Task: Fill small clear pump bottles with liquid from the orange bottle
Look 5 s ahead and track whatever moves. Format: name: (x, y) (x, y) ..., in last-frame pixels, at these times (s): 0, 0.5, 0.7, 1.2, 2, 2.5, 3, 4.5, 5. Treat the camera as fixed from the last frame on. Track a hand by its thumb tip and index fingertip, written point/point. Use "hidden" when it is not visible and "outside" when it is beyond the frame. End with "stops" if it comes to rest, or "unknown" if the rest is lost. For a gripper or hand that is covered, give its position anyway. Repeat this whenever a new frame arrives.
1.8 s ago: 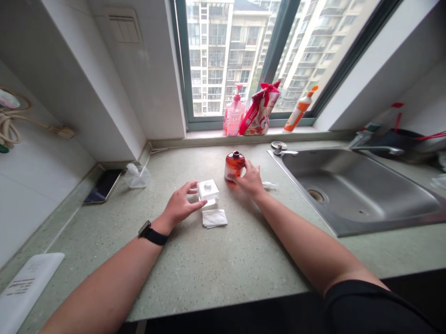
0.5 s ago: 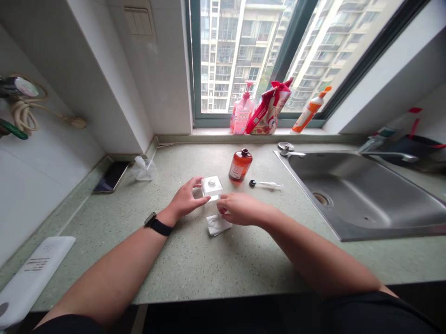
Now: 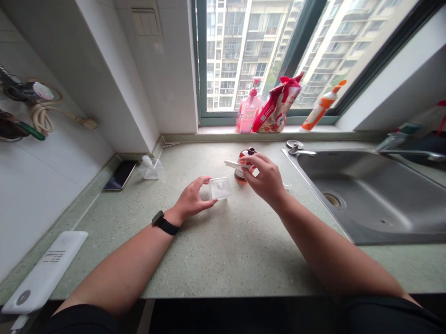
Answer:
clear square bottle: (220, 188) (220, 189) (220, 191) (219, 191) (213, 189) (212, 185) (213, 180) (215, 184) (216, 184)
folded white tissue: (238, 167) (221, 178) (220, 180) (220, 182) (224, 178) (224, 179) (228, 177) (226, 203) (226, 203)
left hand: (216, 201)/(212, 180) (216, 201)/(213, 181) (217, 201)/(214, 181) (218, 202)/(215, 182) (218, 198)/(209, 183) (215, 194)/(208, 178) (214, 192)/(205, 175) (215, 193)/(207, 178) (215, 194)/(208, 178)
right hand: (242, 169)/(236, 164) (227, 184)/(219, 185) (226, 186)/(217, 187) (225, 187)/(218, 188) (228, 188)/(218, 183) (225, 187)/(218, 181) (231, 181)/(226, 184) (272, 176)/(275, 173) (284, 191)/(281, 186)

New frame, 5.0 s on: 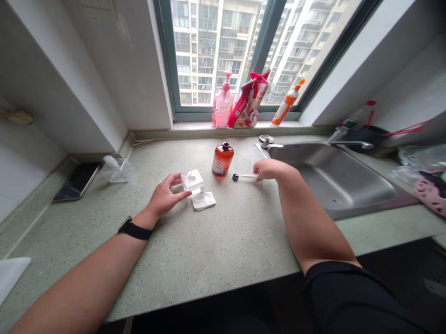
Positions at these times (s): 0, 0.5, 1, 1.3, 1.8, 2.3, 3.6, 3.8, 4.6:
white pump head with tube: (251, 176) (229, 164) (202, 154) (205, 160) (199, 165) (191, 170) stops
right hand: (258, 183)/(255, 178) (239, 170)/(243, 166) (213, 162)/(214, 159) (215, 166)/(214, 162) (208, 170)/(205, 166) (194, 177)/(193, 174) (198, 184)/(194, 175) stops

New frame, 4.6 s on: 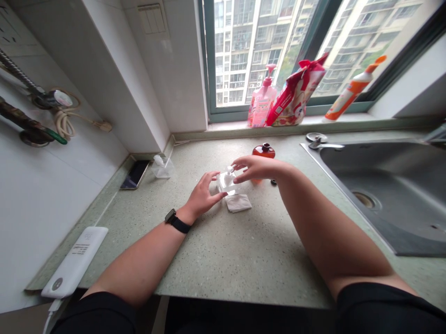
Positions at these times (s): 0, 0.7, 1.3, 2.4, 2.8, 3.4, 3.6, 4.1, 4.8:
clear square bottle: (226, 185) (226, 185) (225, 185) (221, 180) (263, 137) (302, 152) (298, 160) stops
white pump head with tube: (230, 173) (229, 173) (228, 173) (222, 168) (278, 116) (305, 137) (303, 147) (307, 149) (306, 151)
left hand: (228, 194)/(222, 174) (227, 194)/(221, 174) (228, 194)/(221, 174) (224, 189)/(209, 166) (215, 180)/(208, 166) (216, 180)/(211, 168) (217, 181)/(212, 169) (219, 185)/(215, 170) (215, 179)/(211, 168)
right hand: (233, 185)/(229, 175) (233, 187)/(225, 175) (225, 183)/(222, 175) (221, 175)/(218, 171) (268, 129)/(260, 122) (299, 144)/(294, 142) (293, 157)/(292, 152) (296, 160)/(297, 154) (317, 129)/(319, 113)

